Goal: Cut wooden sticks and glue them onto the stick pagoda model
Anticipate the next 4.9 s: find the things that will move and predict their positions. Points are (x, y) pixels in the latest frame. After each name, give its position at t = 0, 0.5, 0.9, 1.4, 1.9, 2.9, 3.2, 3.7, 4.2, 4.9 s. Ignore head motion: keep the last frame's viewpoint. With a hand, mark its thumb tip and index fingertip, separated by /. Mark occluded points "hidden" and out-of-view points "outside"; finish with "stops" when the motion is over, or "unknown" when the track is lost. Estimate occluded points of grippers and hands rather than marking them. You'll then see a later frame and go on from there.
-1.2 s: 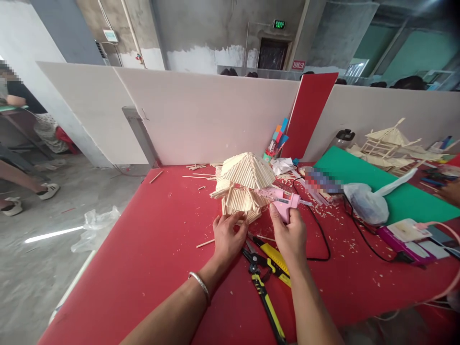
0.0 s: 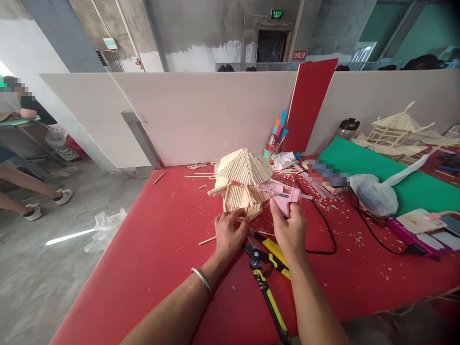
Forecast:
pink hot glue gun: (284, 196) (281, 197) (283, 197) (283, 198) (283, 198) (283, 199) (282, 199) (284, 200) (302, 233) (278, 223)
right hand: (272, 201)/(276, 202) (270, 201)/(274, 203) (270, 201)/(275, 205) (272, 202)/(276, 204) (272, 204)/(277, 208) (271, 203)/(276, 206) (270, 203)/(275, 206) (273, 206)/(278, 210) (286, 235)/(293, 235) (278, 226)/(279, 215)

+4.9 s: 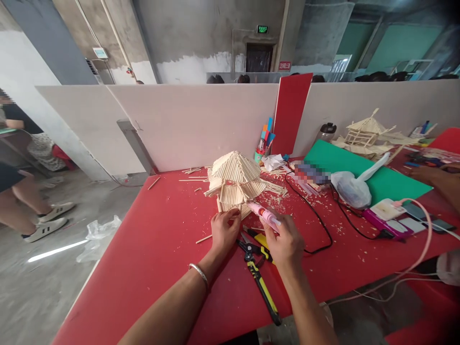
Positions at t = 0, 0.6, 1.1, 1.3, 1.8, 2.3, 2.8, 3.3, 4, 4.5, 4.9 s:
pink hot glue gun: (267, 218) (268, 220) (264, 223) (283, 217) (281, 215) (280, 219) (277, 218) (271, 218) (289, 218) (298, 221) (304, 218)
left hand: (237, 215)/(241, 212) (237, 215)/(240, 212) (237, 214)/(239, 212) (236, 214)/(239, 212) (237, 215)/(240, 212) (237, 214)/(240, 213) (235, 214)/(238, 213) (237, 216)/(238, 210) (230, 216)/(235, 213) (222, 214)/(225, 210) (237, 219)/(240, 214)
right hand: (267, 220)/(268, 211) (264, 222)/(265, 214) (263, 233)/(265, 219) (276, 226)/(279, 222) (275, 221)/(279, 222) (275, 224)/(280, 223) (273, 226)/(278, 226) (268, 228)/(273, 231) (289, 227)/(291, 227) (295, 234)/(294, 230) (310, 223)/(307, 228)

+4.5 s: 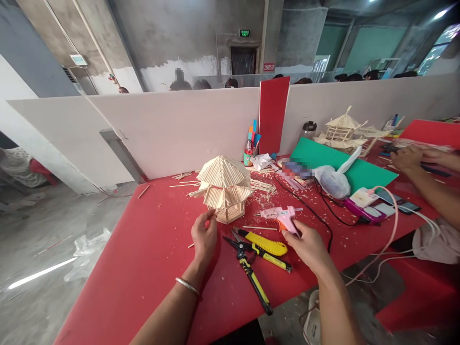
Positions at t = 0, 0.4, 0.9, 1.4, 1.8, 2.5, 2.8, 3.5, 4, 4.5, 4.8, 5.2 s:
black and yellow cutting pliers: (247, 258) (247, 258) (247, 258) (247, 258) (247, 258) (245, 257) (241, 255) (242, 249) (232, 252) (245, 246) (242, 249) (241, 249)
short wooden stick: hidden hidden hidden hidden hidden (215, 222) (207, 219) (219, 230) (219, 233) (213, 225) (219, 227) (219, 227)
left hand: (213, 217)/(216, 213) (228, 220)/(231, 215) (228, 217)/(232, 212) (212, 213)/(216, 212) (210, 232)/(210, 234) (217, 224)/(217, 223) (213, 219)/(210, 224) (221, 231)/(220, 238) (224, 243)/(223, 246) (217, 228)/(216, 232) (223, 233)/(222, 235) (222, 233)/(220, 237)
right hand: (283, 229)/(283, 226) (297, 217)/(296, 222) (270, 214)/(269, 206) (234, 216)/(232, 207) (263, 232)/(258, 225) (248, 270)/(248, 242) (247, 267)/(249, 238) (242, 256)/(233, 234) (228, 275)/(219, 240) (260, 267)/(247, 231) (255, 267)/(244, 232) (253, 268)/(242, 233)

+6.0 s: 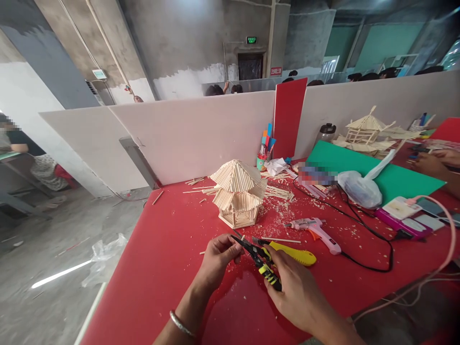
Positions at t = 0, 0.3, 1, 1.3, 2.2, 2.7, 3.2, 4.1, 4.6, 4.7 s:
black and yellow cutting pliers: (262, 263) (263, 264) (260, 270) (258, 269) (249, 267) (250, 270) stops
short wooden stick: (241, 239) (242, 240) (223, 233) (224, 235) hidden hidden hidden (223, 232) stops
left hand: (245, 245)/(243, 251) (245, 245)/(243, 250) (220, 235)/(223, 242) (221, 236)/(223, 241) (224, 233)/(227, 236) (234, 230)/(233, 221) (234, 229)/(234, 221) (232, 229)/(229, 218) (228, 230)/(227, 220) (227, 231)/(226, 221)
right hand: (273, 281)/(263, 245) (274, 282)/(263, 247) (270, 282)/(268, 252) (265, 284)/(265, 254) (254, 280)/(259, 252) (251, 254)/(259, 231) (241, 229)/(246, 205) (272, 187)/(274, 184) (260, 177)/(261, 173) (258, 179)/(259, 175)

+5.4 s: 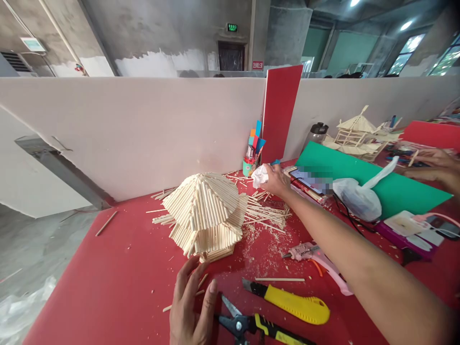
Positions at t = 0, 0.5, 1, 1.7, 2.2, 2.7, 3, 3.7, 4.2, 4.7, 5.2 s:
short wooden stick: hidden hidden hidden hidden hidden hidden hidden hidden hidden (254, 295) (239, 300)
left hand: (212, 283)/(211, 265) (211, 283)/(211, 265) (212, 281)/(213, 265) (212, 282)/(212, 265) (211, 283)/(211, 267) (216, 287)/(215, 267) (221, 290)/(223, 273) (248, 249)/(255, 252) (249, 248)/(255, 253) (251, 307)/(248, 293) (239, 311)/(239, 293)
right hand: (260, 184)/(264, 169) (268, 177)/(271, 172) (267, 186)/(267, 181) (261, 193)/(262, 186) (261, 174)/(265, 170) (261, 174)/(262, 170) (270, 200)/(269, 195) (281, 211)/(280, 204) (276, 208)/(276, 203) (262, 304)/(252, 290) (246, 307)/(240, 299)

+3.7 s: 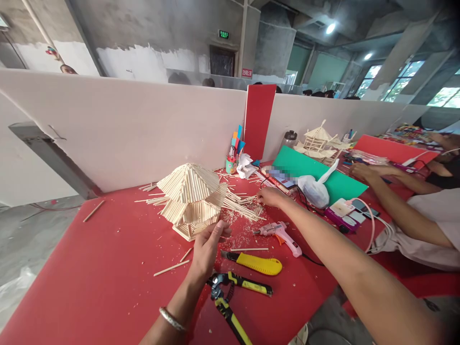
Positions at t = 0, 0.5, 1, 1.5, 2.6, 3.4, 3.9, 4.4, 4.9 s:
black and yellow cutting pliers: (221, 287) (221, 287) (221, 287) (221, 287) (221, 287) (221, 287) (225, 293) (248, 276) (238, 289)
short wooden stick: hidden hidden (226, 251) (215, 253) (212, 254) (191, 243) (209, 251) (205, 252) (211, 254)
left hand: (225, 221)/(230, 227) (226, 222)/(231, 228) (224, 258)/(223, 253) (214, 257)/(216, 252) (216, 260)/(212, 252) (194, 244)/(192, 248) (211, 258)/(209, 261) (207, 258)/(205, 261) (212, 259)/(209, 260)
right hand: (258, 202)/(257, 197) (252, 198)/(253, 195) (231, 252)/(226, 249) (219, 254)/(216, 254) outside/(229, 287) (230, 282)/(227, 266) outside/(228, 286) (263, 301)/(245, 277) outside/(233, 285)

